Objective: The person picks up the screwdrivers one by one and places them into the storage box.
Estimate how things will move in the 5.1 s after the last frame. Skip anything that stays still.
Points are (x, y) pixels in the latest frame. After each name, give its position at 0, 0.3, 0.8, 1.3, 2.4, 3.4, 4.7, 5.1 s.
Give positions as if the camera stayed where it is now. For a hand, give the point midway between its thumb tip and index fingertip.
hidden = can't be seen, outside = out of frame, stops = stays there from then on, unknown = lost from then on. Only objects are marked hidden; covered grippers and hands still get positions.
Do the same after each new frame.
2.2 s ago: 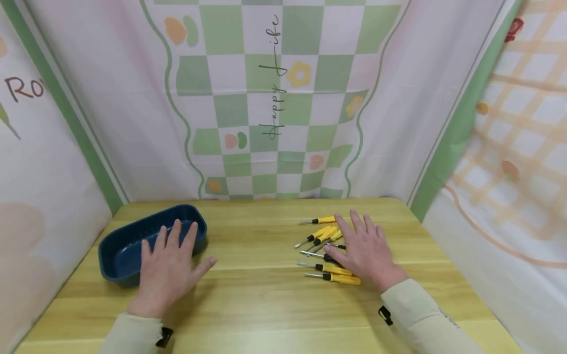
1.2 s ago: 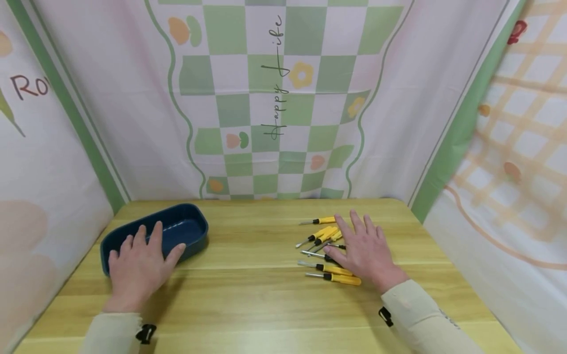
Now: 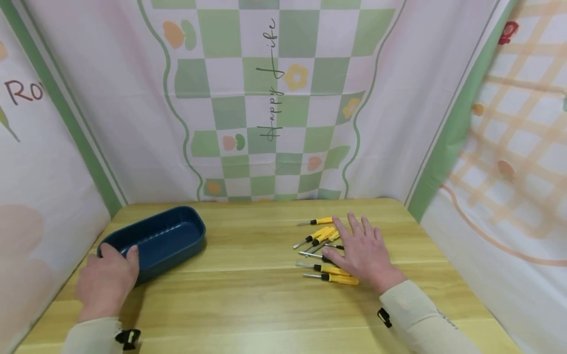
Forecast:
dark blue storage box: (152, 245) (152, 246) (154, 246) (160, 246) (180, 248) (200, 254) (223, 262) (227, 264)
left hand: (131, 248) (123, 259) (119, 270) (122, 267) (143, 254) (164, 255) (188, 258) (192, 260)

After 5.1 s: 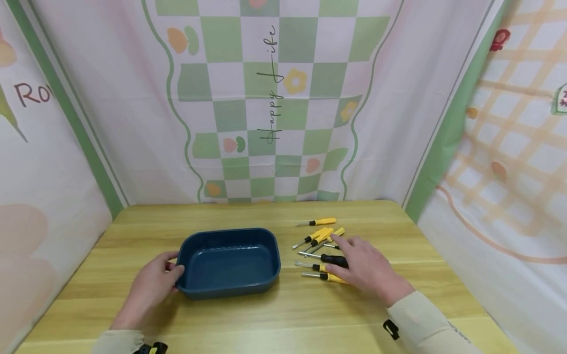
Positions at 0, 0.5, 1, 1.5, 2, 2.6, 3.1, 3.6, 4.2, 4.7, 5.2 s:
dark blue storage box: (229, 263) (231, 264) (232, 264) (233, 265) (234, 265) (234, 265) (234, 265) (235, 266) (239, 268) (241, 270) (246, 273)
yellow-handled screwdriver: (332, 277) (332, 277) (332, 277) (332, 277) (333, 278) (333, 279) (333, 281) (333, 282) (333, 274) (326, 266) (317, 260)
left hand: (193, 259) (196, 260) (197, 262) (198, 262) (198, 263) (198, 264) (198, 263) (199, 264) (203, 265) (206, 267) (210, 268)
right hand: (340, 249) (339, 259) (340, 267) (343, 273) (346, 276) (347, 283) (348, 286) (351, 288) (350, 280) (345, 271) (335, 265)

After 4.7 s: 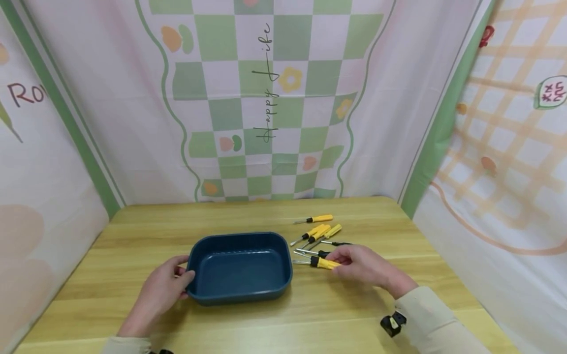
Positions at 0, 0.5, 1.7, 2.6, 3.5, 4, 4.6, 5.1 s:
dark blue storage box: (239, 267) (244, 270) (251, 271) (252, 271) stops
yellow-handled screwdriver: (323, 263) (314, 256) (293, 252) (277, 256) (268, 263) (266, 268) (266, 272) (265, 274)
left hand: (204, 265) (208, 266) (214, 267) (215, 268) stops
right hand: (341, 267) (332, 261) (311, 253) (297, 255) (286, 260) (284, 266) stops

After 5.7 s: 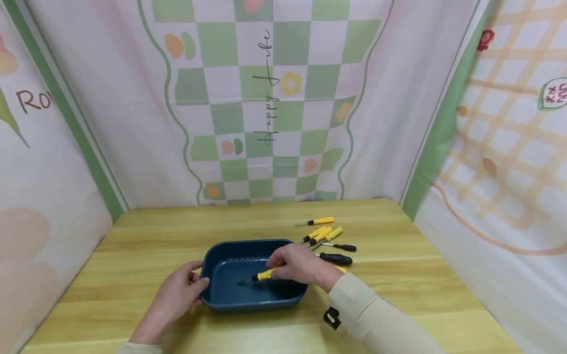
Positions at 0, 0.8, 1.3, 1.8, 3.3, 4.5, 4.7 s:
yellow-handled screwdriver: (263, 275) (263, 300) stops
right hand: (281, 271) (282, 269) (283, 265) (284, 263) (311, 244) (327, 247) (330, 249)

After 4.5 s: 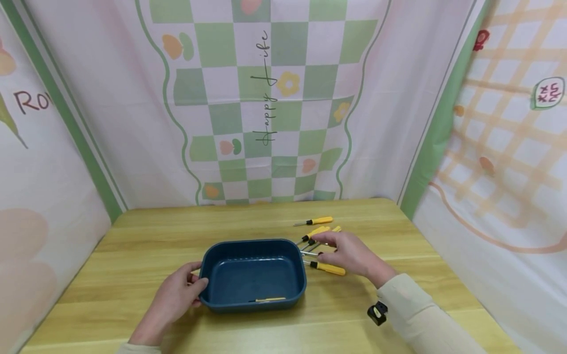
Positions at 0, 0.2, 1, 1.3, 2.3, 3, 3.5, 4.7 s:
right hand: (326, 247) (328, 248) (332, 255) (334, 258) (335, 265) (336, 268) stops

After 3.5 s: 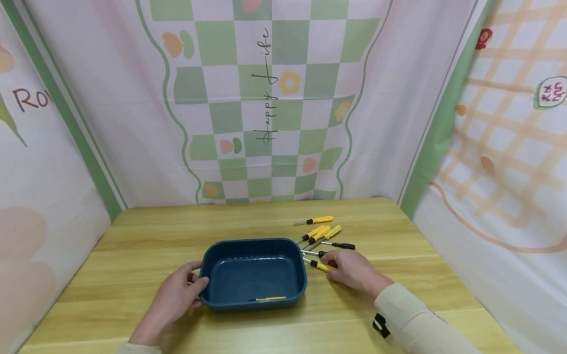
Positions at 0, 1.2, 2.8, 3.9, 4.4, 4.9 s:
yellow-handled screwdriver: (322, 266) (323, 267) (319, 248) (307, 248) (300, 249) (291, 253)
right hand: (336, 269) (337, 269) (333, 252) (323, 250) (316, 250) (307, 254)

